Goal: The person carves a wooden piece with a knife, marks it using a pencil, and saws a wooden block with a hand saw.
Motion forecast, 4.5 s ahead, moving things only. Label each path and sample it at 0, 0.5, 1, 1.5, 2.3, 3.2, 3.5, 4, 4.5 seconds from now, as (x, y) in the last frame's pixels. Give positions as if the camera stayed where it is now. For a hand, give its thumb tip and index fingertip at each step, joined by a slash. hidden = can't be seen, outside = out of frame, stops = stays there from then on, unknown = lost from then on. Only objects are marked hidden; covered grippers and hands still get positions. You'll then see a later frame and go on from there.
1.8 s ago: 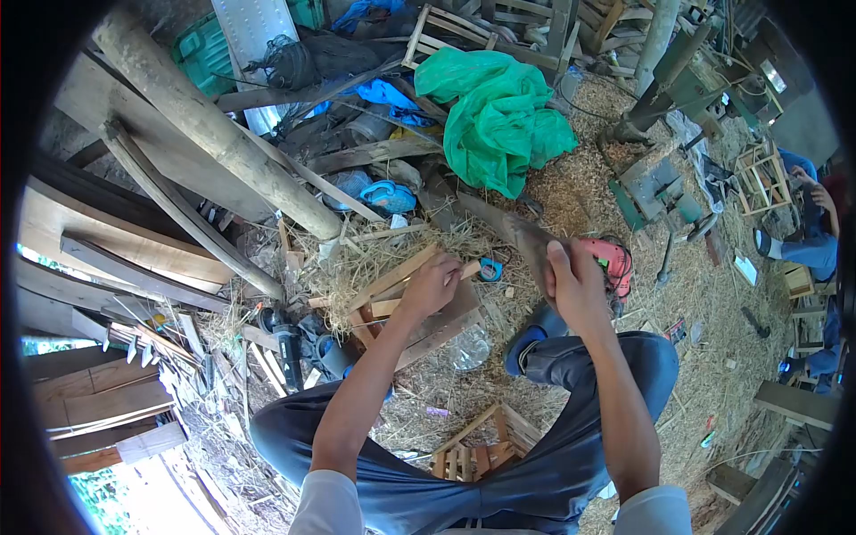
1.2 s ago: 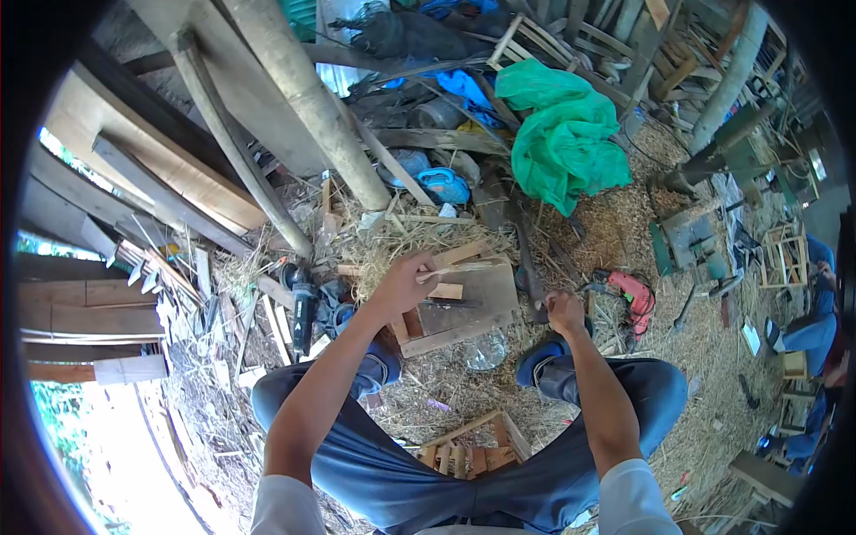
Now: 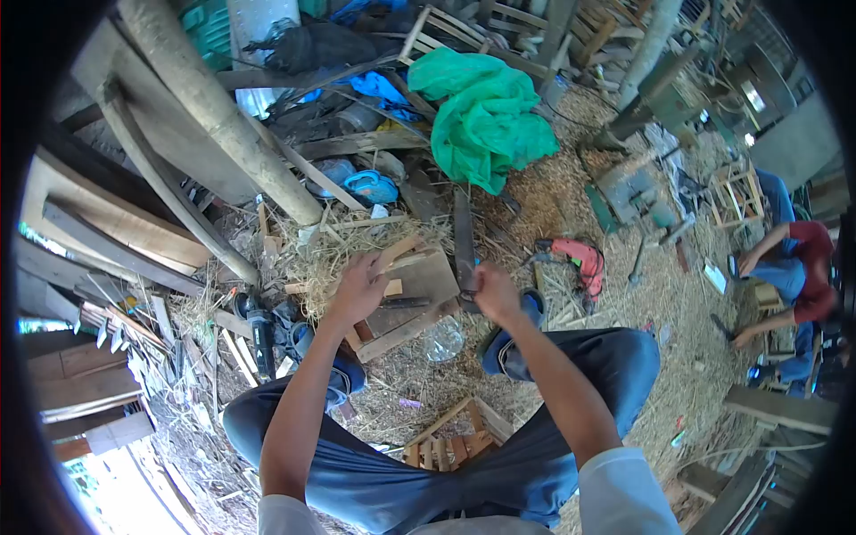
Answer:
hand saw: (464, 247) (489, 238) (501, 228) (373, 210) stops
small light wooden block: (395, 253) (481, 326) (460, 326) (329, 309) (334, 309) (298, 304) (347, 277) (307, 251) (265, 286)
black pencil: hidden hidden hidden hidden hidden (365, 228) (425, 226) (409, 251) (355, 312)
left hand: (380, 279)/(378, 256) (480, 334)/(487, 316) (462, 329)/(464, 311) (351, 302)/(353, 317) (359, 327)/(353, 318) (283, 293)/(303, 280) (333, 265)/(351, 257) (296, 260)/(289, 234) (290, 307)/(289, 256)
right hand: (477, 286)/(478, 276) (490, 295)/(498, 284) (526, 262)/(530, 258) (417, 302)/(443, 269) (410, 272)/(439, 252) (372, 279)/(368, 272) (389, 245)/(387, 239) (349, 264)/(351, 239) (312, 300)/(297, 273)

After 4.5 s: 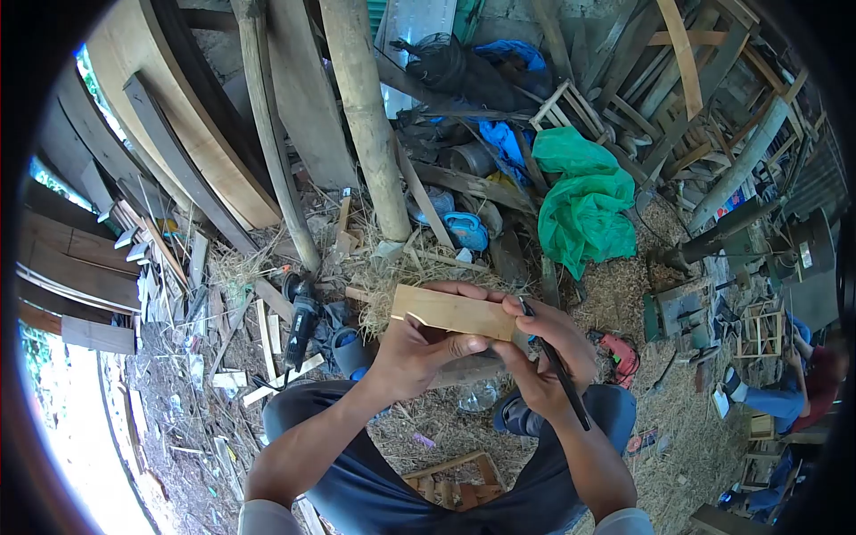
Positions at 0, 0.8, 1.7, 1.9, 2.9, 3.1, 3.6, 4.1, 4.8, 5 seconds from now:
small light wooden block: (453, 313) (482, 305) (500, 331) (500, 330) (500, 347) stops
black pencil: (558, 368) (583, 351) (589, 352) (588, 353) (592, 370) stops
left hand: (482, 343)/(478, 292) (490, 315)/(492, 308) (485, 331)/(489, 302) (487, 337)/(494, 309) (496, 358)/(506, 335) stops
right hand: (500, 343)/(516, 318) (540, 313)/(541, 279) (534, 325)/(546, 307) (533, 331)/(542, 315) (517, 355)/(534, 348) stops

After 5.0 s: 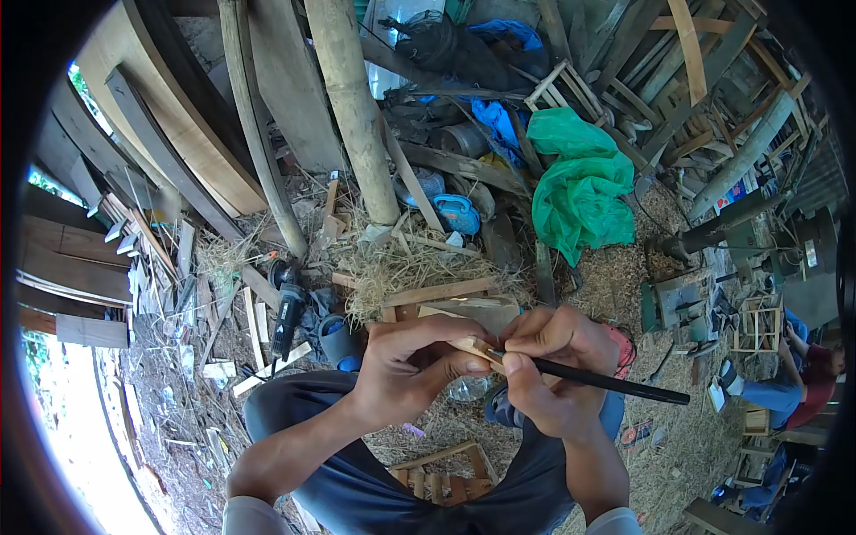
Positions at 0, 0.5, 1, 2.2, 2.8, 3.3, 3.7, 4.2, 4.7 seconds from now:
small light wooden block: (480, 350) (480, 351) (480, 351) (488, 347) (491, 340) (479, 333) (453, 328) (424, 305) (417, 320)
black pencil: (588, 379) (590, 380) (589, 377) (591, 372) (594, 366) (594, 363) (570, 357) (556, 361) (571, 395)
left hand: (475, 365)/(487, 337) (473, 365)/(485, 337) (474, 364)/(485, 336) (471, 355)/(476, 316) (476, 348)/(481, 289) (476, 333)/(465, 268) (465, 338)/(454, 306) (449, 319)/(448, 280) (447, 331)/(451, 301)
right hand: (497, 362)/(515, 353) (497, 363)/(515, 354) (496, 360)/(516, 351) (505, 350)/(525, 344) (514, 338)/(532, 334) (533, 320)/(541, 302) (490, 321)/(495, 294) (502, 310)/(513, 278) (512, 351)/(530, 332)

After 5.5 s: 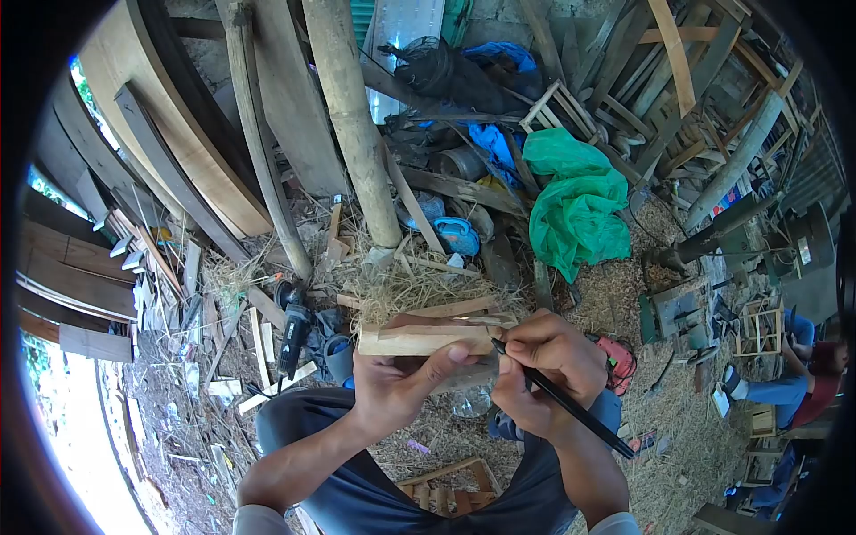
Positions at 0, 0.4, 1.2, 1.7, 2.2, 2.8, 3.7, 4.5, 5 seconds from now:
small light wooden block: (428, 341) (428, 342) (429, 341) (428, 340) (428, 338) (430, 339) (391, 300) (399, 312) (398, 308)
black pencil: (563, 399) (563, 398) (564, 397) (564, 399) (567, 397) (567, 396) (425, 360) hidden hidden
dark-handled knife: hidden hidden hidden hidden hidden hidden (446, 357) (446, 357) (428, 353)
left hand: (462, 355)/(460, 324) (459, 351)/(449, 325) (460, 350)/(451, 325) (459, 349)/(452, 326) (463, 353)/(459, 325) (463, 353)/(461, 327) (395, 301)/(394, 294) (395, 313)/(390, 305) (388, 308)/(383, 299)
right hand: (499, 361)/(520, 356) (495, 364)/(517, 357) (495, 362)/(517, 356) (502, 361)/(521, 361) (502, 360)/(523, 360) (503, 362)/(524, 358) (415, 386)/(442, 386) (426, 387)/(444, 382) (454, 383)/(456, 372)

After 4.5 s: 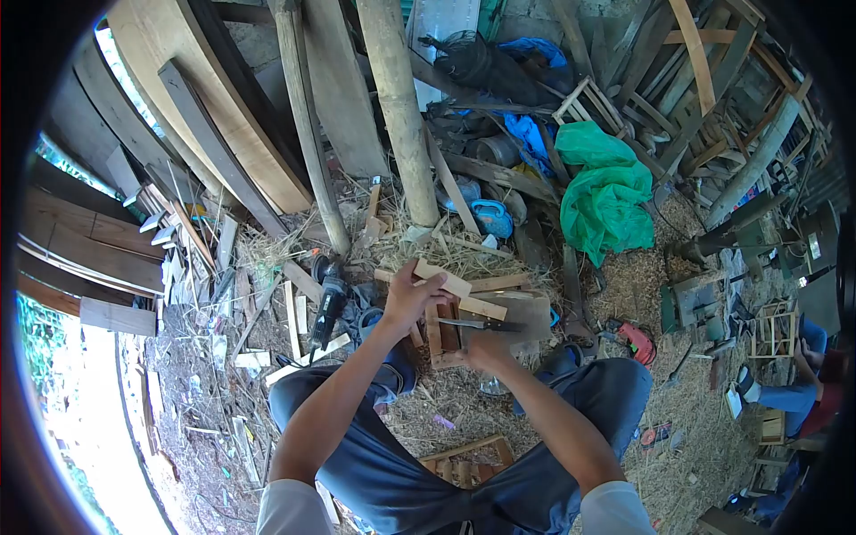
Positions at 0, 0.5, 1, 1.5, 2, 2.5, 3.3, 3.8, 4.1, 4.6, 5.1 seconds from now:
hand saw: (574, 294) (574, 294) (574, 294) (574, 294) (574, 294) (574, 294) (572, 298) (610, 311) (640, 316) (627, 323) (606, 327)
small light wooden block: (443, 278) (443, 274) (467, 293) (500, 341) (511, 325) (519, 321) (517, 321) (517, 321) (531, 320) (545, 318) (545, 320)
small light wooden block: (483, 308) (483, 308) (483, 308) (483, 308) (487, 311) (447, 309) (440, 320) stops
dark-handled knife: (481, 325) (465, 322) (455, 323) (456, 351) (456, 351) (456, 351) (456, 351) (456, 351) hidden hidden hidden
left hand: (443, 274)/(437, 269) (438, 269)/(432, 262) (462, 287)/(457, 282) (502, 335)/(497, 333) (472, 318)/(483, 299) (461, 319)/(456, 301) (582, 336)/(575, 335) (609, 332)/(609, 344) (549, 336)/(547, 320) (544, 324)/(548, 309) (556, 306)/(552, 287)
right hand: (462, 353)/(479, 350) (489, 351)/(491, 340) (458, 359)/(464, 355) (518, 355)/(522, 336) (529, 339)/(534, 318) (544, 328)/(553, 305) (586, 345)/(591, 336) (631, 337)/(627, 349) (642, 351)/(635, 362) (627, 353)/(619, 371) (605, 361)/(601, 373)

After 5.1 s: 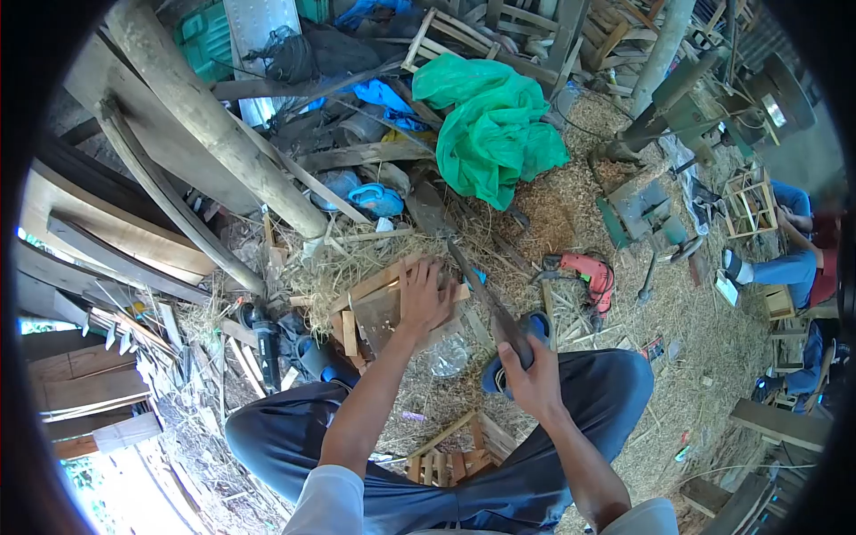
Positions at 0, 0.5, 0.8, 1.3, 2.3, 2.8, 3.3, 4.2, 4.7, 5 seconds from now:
hand saw: (492, 305) (469, 314) (466, 317) (465, 308) (471, 332) (469, 328) (469, 317) (467, 318) (478, 335) (479, 340)
right hand: (506, 345)/(511, 356) (473, 367)/(485, 369) (468, 376)/(481, 376) (466, 359)/(475, 359) (474, 388)/(484, 387) (468, 368)/(477, 369) (467, 360)/(477, 358) (464, 360)/(473, 361) (475, 375)/(485, 379) (481, 390)/(491, 390)

